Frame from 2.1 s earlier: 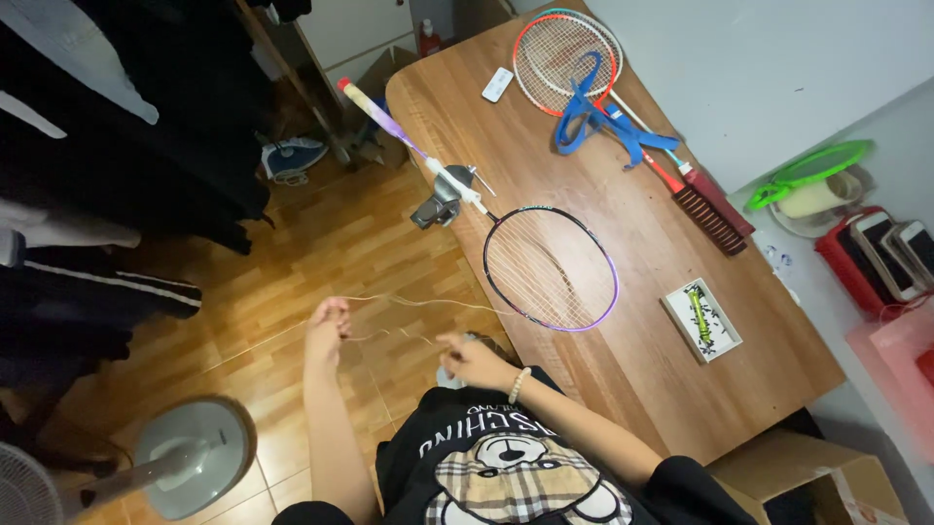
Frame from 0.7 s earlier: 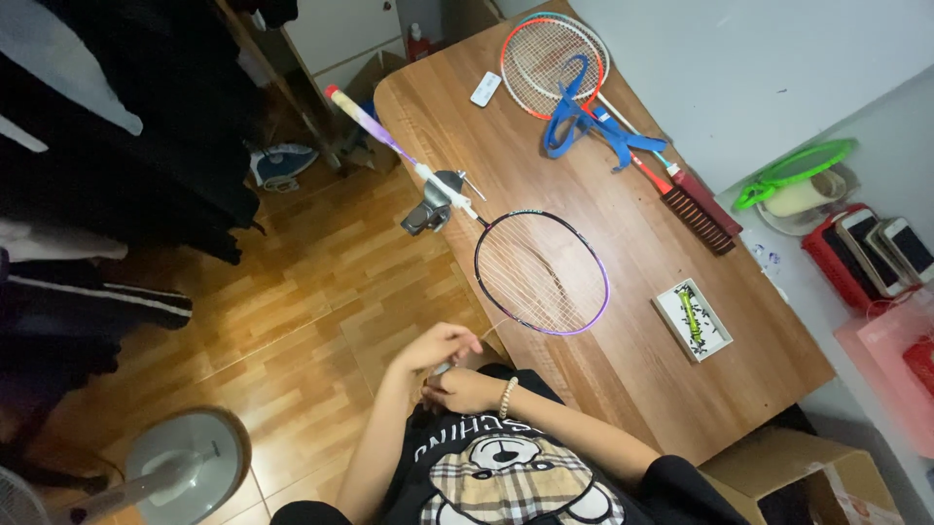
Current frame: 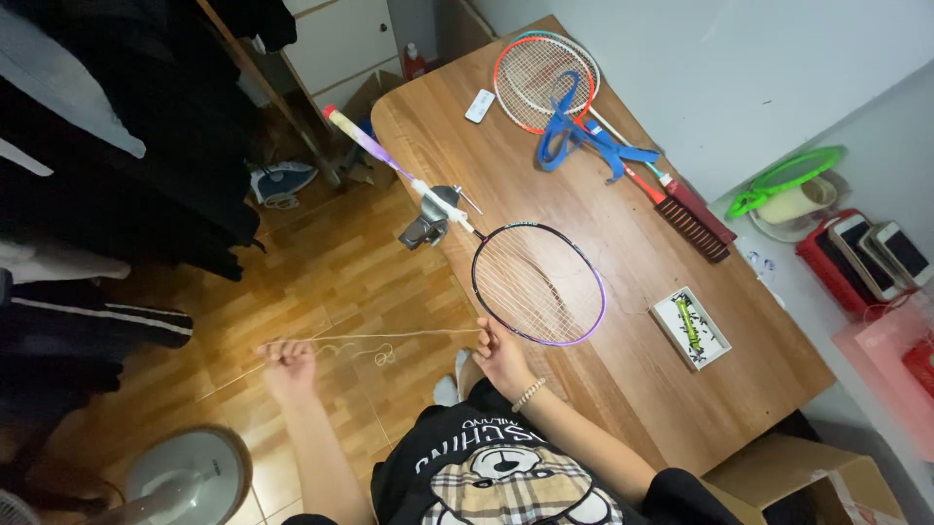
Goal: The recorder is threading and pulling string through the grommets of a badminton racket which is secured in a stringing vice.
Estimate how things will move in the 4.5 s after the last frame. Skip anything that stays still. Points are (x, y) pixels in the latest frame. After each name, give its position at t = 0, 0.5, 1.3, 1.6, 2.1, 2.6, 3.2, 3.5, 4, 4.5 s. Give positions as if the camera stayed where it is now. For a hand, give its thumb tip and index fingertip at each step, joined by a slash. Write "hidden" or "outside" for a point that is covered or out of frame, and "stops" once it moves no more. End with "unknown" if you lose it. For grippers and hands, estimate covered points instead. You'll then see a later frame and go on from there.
thin cream racket string: (387, 335) (478, 345) (409, 322) (388, 341) (468, 352) (475, 347) (453, 316) (453, 313) (411, 337) (461, 359)
left hand: (264, 341)/(262, 349) (383, 324)/(391, 317) (357, 327)/(359, 326) (246, 367)/(250, 365) (429, 320)/(442, 331) (474, 336)/(475, 348) (427, 306)/(433, 321) (428, 303)/(432, 314) (315, 307)/(310, 314) (391, 333)/(397, 322)
right hand: (492, 321)/(482, 325) (442, 368)/(444, 385) (472, 328)/(461, 323) (499, 319)/(486, 318) (433, 388)/(434, 395) (434, 389)/(435, 384) (491, 323)/(481, 325) (493, 326)/(484, 325) (489, 360)/(485, 339) (453, 401)/(455, 401)

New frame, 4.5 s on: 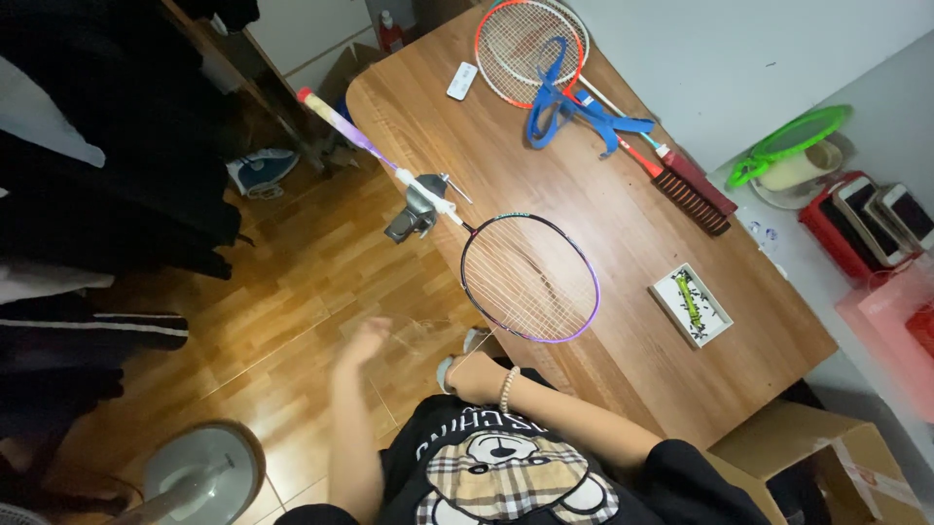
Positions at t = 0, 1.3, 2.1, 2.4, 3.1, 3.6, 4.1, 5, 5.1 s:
thin cream racket string: (460, 350) (485, 336) (365, 308) (506, 312) (562, 273) (579, 260) (612, 280) (597, 282) (592, 289)
left hand: (388, 328)/(393, 316) (505, 322)/(503, 326) (329, 318)/(325, 317) (487, 319)/(489, 307) (499, 315)/(510, 319) (493, 311)/(505, 318) (494, 310)/(499, 320) (628, 275)/(638, 284) (636, 325)/(646, 336)
right hand: (454, 394)/(456, 394) (456, 389)/(456, 385) (580, 245)/(587, 231) (577, 233)/(581, 224) (583, 246)/(580, 252) (613, 233)/(597, 247) (672, 255)/(653, 259) (617, 288)/(611, 279) (626, 274)/(597, 276)

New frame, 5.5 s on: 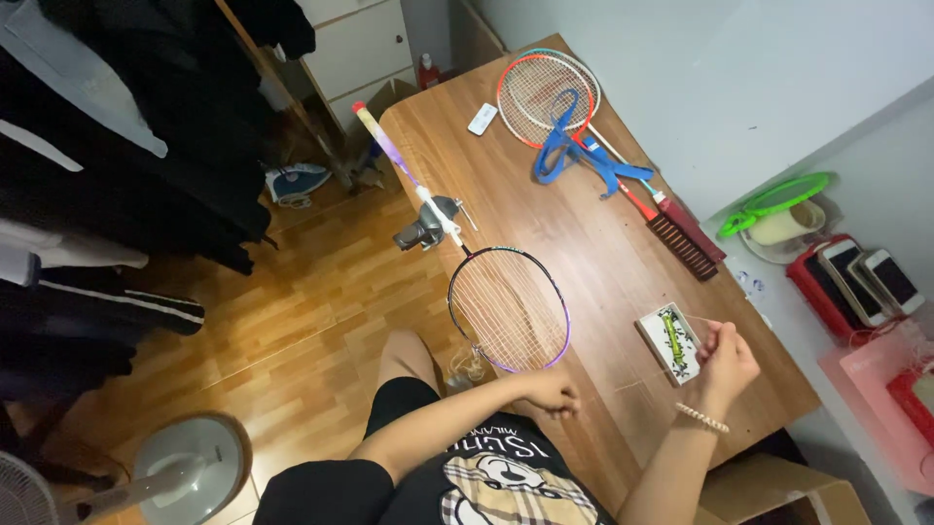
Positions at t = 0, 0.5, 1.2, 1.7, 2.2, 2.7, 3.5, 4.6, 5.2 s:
thin cream racket string: (686, 318) (562, 347) (636, 338) (729, 363) (579, 367) (672, 305) (704, 318) (608, 354) (662, 342)
left hand: (578, 412)/(575, 422) (564, 326)/(569, 329) (586, 352)/(592, 368) (567, 288)/(581, 294) (605, 409)/(611, 414) (573, 325)/(585, 326) (503, 319)/(513, 326) (605, 400)/(608, 405) (594, 358)/(606, 362)
right hand: (727, 321)/(711, 326) (558, 365)/(551, 374) (701, 306)/(705, 299) (851, 419)/(864, 422) (575, 328)/(575, 333) (714, 311)/(705, 311) (780, 339)/(764, 336) (620, 312)/(607, 315) (759, 333)/(744, 328)

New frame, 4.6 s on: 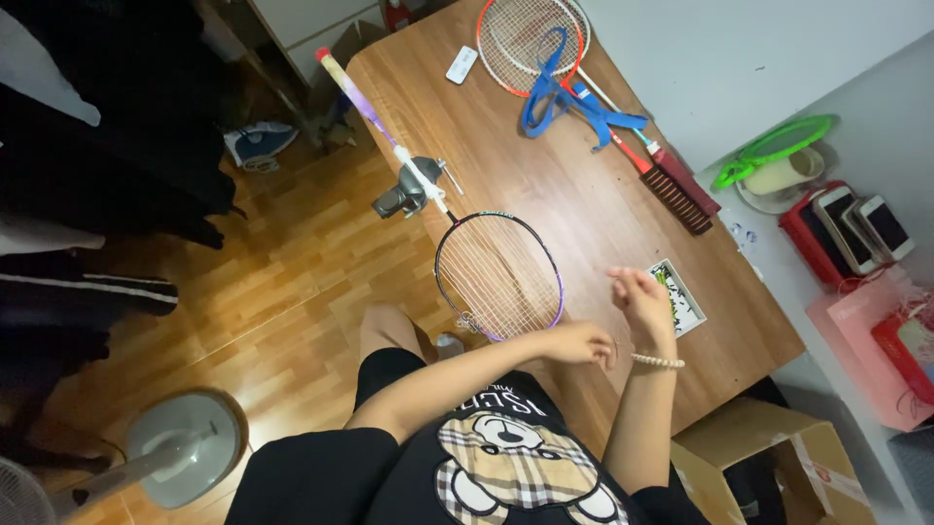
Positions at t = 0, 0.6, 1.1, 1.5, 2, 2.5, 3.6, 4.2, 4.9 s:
thin cream racket string: (606, 314) (661, 299) (711, 330) (608, 321) (586, 289) (708, 305) (631, 318) (613, 304) (679, 269)
left hand: (603, 359)/(606, 363) (591, 317)/(602, 321) (578, 272)/(597, 266) (603, 321)/(603, 336) (585, 307)/(594, 303) (576, 283)/(572, 276) (606, 338)/(615, 340) (574, 283)/(591, 279) (584, 309)/(566, 291)
right hand: (618, 271)/(605, 275) (759, 286)/(745, 282) (906, 419)/(929, 422) (610, 281)/(599, 286) (601, 232)/(589, 242) (853, 325)/(868, 345) (687, 274)/(671, 282) (709, 284)/(712, 283) (807, 280)/(825, 275)

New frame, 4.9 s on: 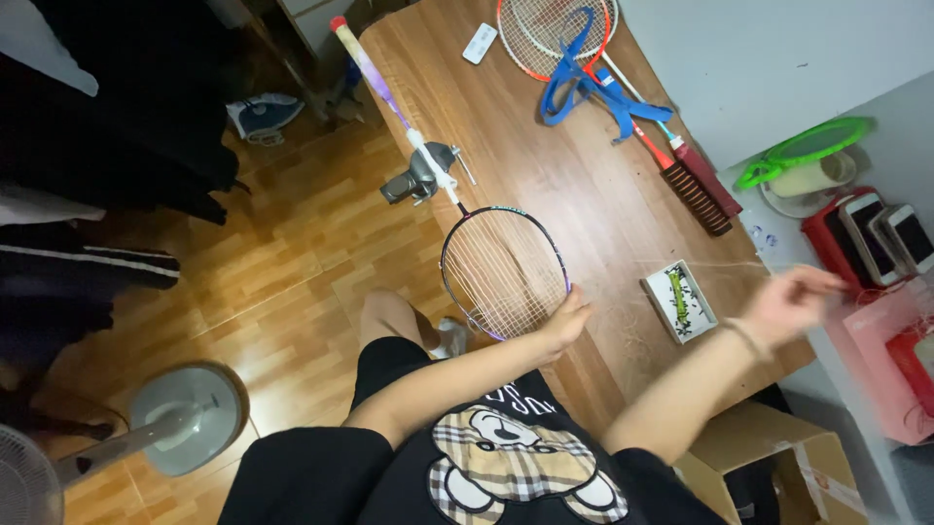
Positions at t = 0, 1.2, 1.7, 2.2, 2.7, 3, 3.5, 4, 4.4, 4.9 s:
thin cream racket string: (693, 265) (610, 315) (646, 330) (640, 329) (653, 341) (636, 322) (639, 328) (634, 330) (476, 318) (474, 319)
purple and black badminton racket: (483, 241) (483, 241) (483, 241) (483, 241) (482, 242) (461, 248) stops
left hand: (593, 303)/(575, 283) (597, 323)/(607, 330) (593, 288)/(600, 284) (585, 325)/(596, 340) (478, 311)/(485, 314) (474, 313)/(478, 312) (475, 316)/(476, 320) (473, 315)/(471, 322) (472, 322)/(466, 334) (473, 319)/(483, 323)
right hand: (826, 283)/(845, 278) (594, 261)/(582, 267) (853, 317)/(833, 311) (707, 285)/(696, 282) (551, 271)/(576, 234) (586, 241)/(578, 241) (572, 246)/(569, 248) (569, 296)/(572, 288) (507, 344)/(532, 362) (480, 312)/(468, 324)

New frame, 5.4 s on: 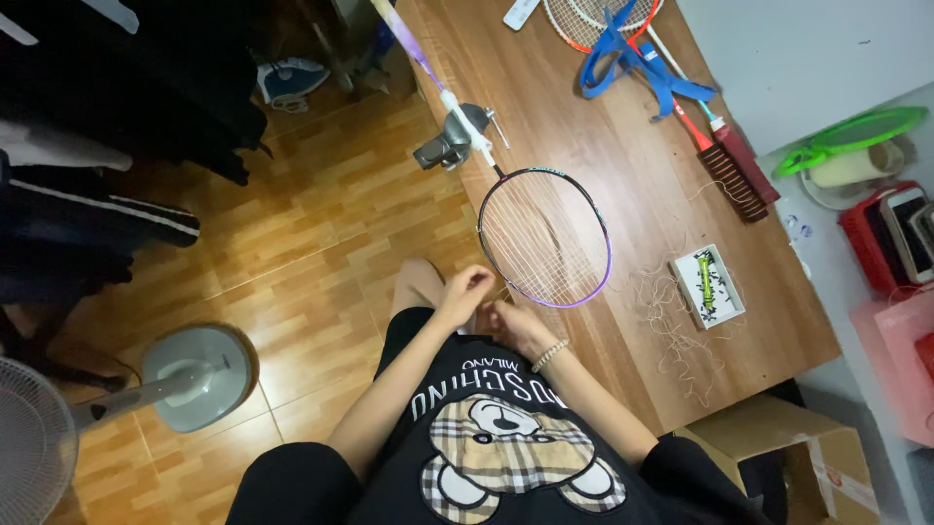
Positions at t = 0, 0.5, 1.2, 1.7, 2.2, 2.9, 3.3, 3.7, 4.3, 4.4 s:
thin cream racket string: (496, 290) (479, 276) (494, 287) (421, 272) (445, 299) (457, 268) (471, 264) (502, 283) (453, 244) (438, 239)
left hand: (491, 282)/(490, 283) (462, 275)/(468, 278) (483, 289)/(485, 303) (358, 264)/(367, 264) (418, 271)/(420, 268) (417, 261)/(421, 275) (430, 262)/(433, 275) (483, 274)/(492, 270) (401, 242)/(407, 246) (365, 236)/(371, 232)
right hand: (493, 304)/(484, 308) (500, 286)/(483, 276) (451, 331)/(446, 338) (498, 278)/(484, 274) (482, 288)/(463, 298) (501, 270)/(486, 268) (528, 259)/(509, 260) (458, 317)/(449, 324) (485, 277)/(481, 264) (504, 264)/(495, 255)

